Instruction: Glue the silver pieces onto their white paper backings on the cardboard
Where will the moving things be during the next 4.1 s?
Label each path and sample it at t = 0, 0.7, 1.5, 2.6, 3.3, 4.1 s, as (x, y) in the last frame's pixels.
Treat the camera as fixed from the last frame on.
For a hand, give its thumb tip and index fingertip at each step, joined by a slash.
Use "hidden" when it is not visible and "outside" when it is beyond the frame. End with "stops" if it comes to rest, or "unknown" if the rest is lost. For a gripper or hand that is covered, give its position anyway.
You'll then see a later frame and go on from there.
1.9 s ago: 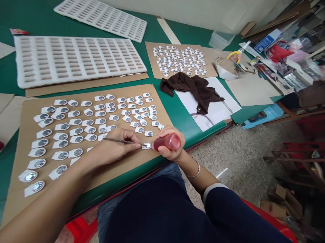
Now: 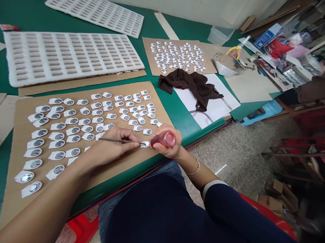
red glue squeeze bottle: (163, 140) (165, 137) (166, 136) (165, 135) (179, 110) (171, 123)
metal tweezers: (120, 141) (120, 141) (119, 141) (119, 141) (110, 137) (123, 145)
left hand: (141, 145)/(138, 148) (141, 145)/(138, 148) (142, 144)/(136, 148) (141, 144)/(137, 148) (134, 132)/(132, 133) (137, 139)/(142, 137)
right hand: (152, 147)/(157, 137) (153, 142)/(159, 135) (155, 139)/(160, 134) (153, 138)/(160, 132) (193, 95)/(180, 103) (177, 105)/(163, 115)

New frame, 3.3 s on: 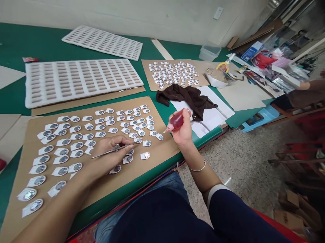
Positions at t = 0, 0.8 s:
red glue squeeze bottle: (176, 122) (169, 134)
metal tweezers: (113, 151) (125, 157)
left hand: (134, 145)/(133, 145) (138, 151)/(142, 149)
right hand: (187, 108)/(177, 115) (174, 118)/(162, 127)

